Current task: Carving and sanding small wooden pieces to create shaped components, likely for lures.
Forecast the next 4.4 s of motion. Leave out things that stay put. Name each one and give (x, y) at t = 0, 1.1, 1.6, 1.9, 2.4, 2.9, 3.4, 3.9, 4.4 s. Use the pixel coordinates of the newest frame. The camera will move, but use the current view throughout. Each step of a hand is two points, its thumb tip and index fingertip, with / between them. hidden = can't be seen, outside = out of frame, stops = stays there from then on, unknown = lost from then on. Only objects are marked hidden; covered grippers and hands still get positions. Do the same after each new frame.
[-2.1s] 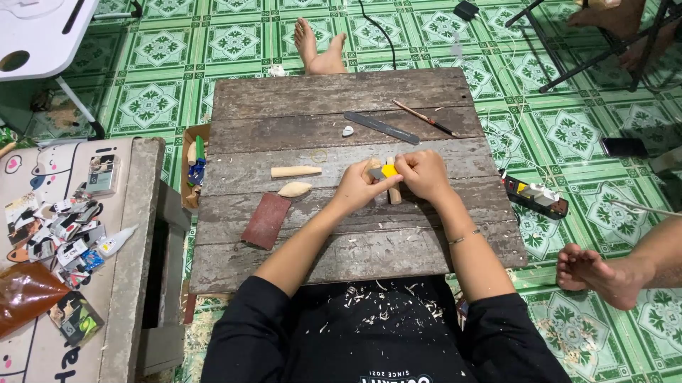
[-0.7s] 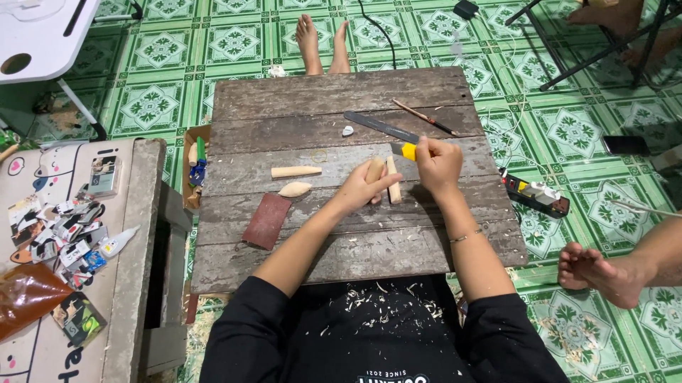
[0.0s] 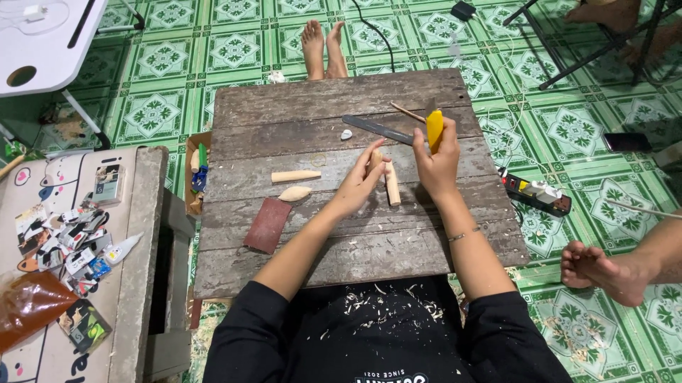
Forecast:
yellow utility knife: (435, 129) (396, 159) (389, 170) (389, 169) (387, 159) (387, 166) stops
short wooden dowel piece: (375, 163) (368, 169) (368, 174) stops
left hand: (381, 166)/(383, 141) (380, 166)/(380, 162) (395, 180)/(377, 185) (396, 179)/(374, 188) (389, 165)/(378, 182) (393, 170)/(377, 184) (393, 177)/(381, 185) stops
right hand: (417, 130)/(429, 124) (400, 144)/(412, 171) (390, 157)/(405, 176) (391, 157)/(405, 176) (397, 149)/(403, 170) (395, 155)/(402, 175) (393, 158)/(403, 178) (394, 160)/(407, 178) (395, 157)/(409, 177)

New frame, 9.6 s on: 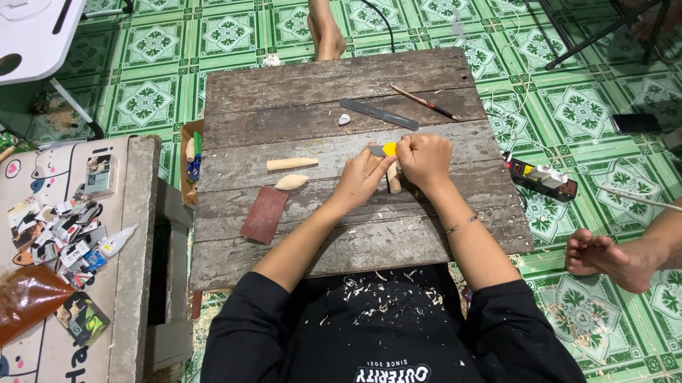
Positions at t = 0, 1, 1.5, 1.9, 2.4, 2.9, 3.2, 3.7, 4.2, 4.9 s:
left hand: (391, 160)/(378, 165) (393, 162)/(385, 154) (389, 158)/(382, 158) (386, 155)/(382, 145) (390, 159)/(385, 145) (392, 157)/(383, 161) (394, 160)/(380, 162) (389, 158)/(379, 145) (391, 158)/(380, 151) (388, 156)/(382, 152)

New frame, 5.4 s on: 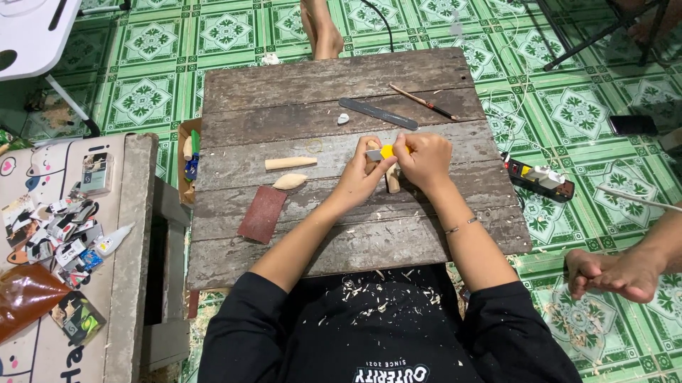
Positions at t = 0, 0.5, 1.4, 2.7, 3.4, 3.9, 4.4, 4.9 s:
yellow utility knife: (389, 151) (389, 148) (390, 157) (391, 146) (389, 157) (388, 153) (387, 151) (401, 139)
left hand: (394, 157)/(381, 147) (389, 160)/(377, 162) (396, 163)/(383, 155) (396, 160)/(379, 155) (396, 165)/(377, 159) (395, 161)/(376, 158) stops
right hand: (400, 135)/(410, 157) (402, 135)/(409, 158) (397, 141)/(411, 160) (404, 134)/(410, 158) (398, 142)/(411, 162) (401, 140)/(409, 160) (401, 139)/(407, 159) (416, 128)/(415, 153)

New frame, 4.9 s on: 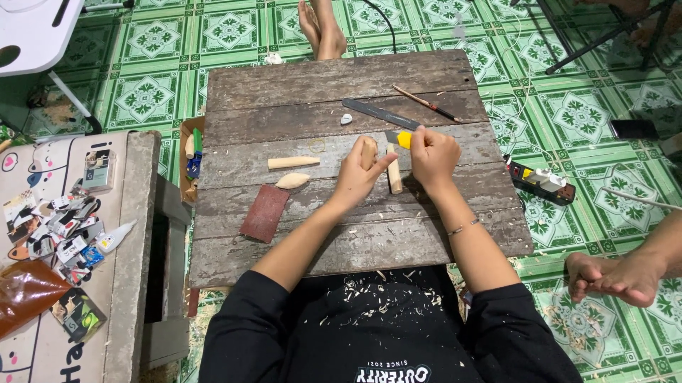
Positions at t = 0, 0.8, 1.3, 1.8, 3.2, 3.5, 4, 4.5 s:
yellow utility knife: (405, 139) (390, 160) (388, 162) (392, 150) (413, 115) (435, 114) (421, 144) (425, 144)
short wooden dowel piece: (368, 154) (371, 164) (371, 164) (369, 163) (353, 163) stops
tapered wooden piece: (293, 162) (293, 162) (293, 162) (293, 162) (304, 167) (303, 143) (280, 132) (280, 132)
left hand: (396, 154)/(375, 157) (403, 168)/(378, 173) (403, 170)/(381, 176) (398, 165)/(372, 174) (291, 177)/(295, 168) (290, 156)/(290, 145) (268, 104)/(256, 92) (153, 31)/(147, 27)
right hand: (420, 129)/(418, 154) (397, 143)/(409, 165) (394, 145)/(408, 168) (405, 135)/(411, 161) (412, 104)/(420, 125) (434, 104)/(439, 125) (409, 147)/(428, 140) (250, 292)/(217, 218)

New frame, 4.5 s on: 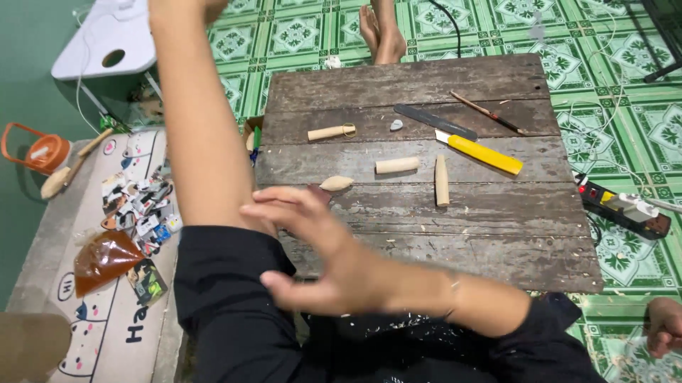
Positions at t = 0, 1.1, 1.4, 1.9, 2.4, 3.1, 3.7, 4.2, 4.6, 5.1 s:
left hand: (215, 40)/(210, 36) (246, 37)/(246, 34) (263, 33)/(262, 33) (287, 31)/(286, 21) (306, 36)/(303, 32) (351, 63)/(372, 25) (608, 94)/(679, 78) (454, 106)/(539, 112) (442, 151)/(454, 148) (347, 125)/(349, 100)
right hand: (272, 282)/(246, 212) (286, 299)/(275, 267) (306, 300)/(292, 260) (260, 345)/(229, 289) (238, 373)/(236, 350) (312, 100)/(295, 96) (253, 356)/(233, 296) (388, 203)/(408, 163) (389, 223)/(373, 187) (460, 120)/(456, 102)

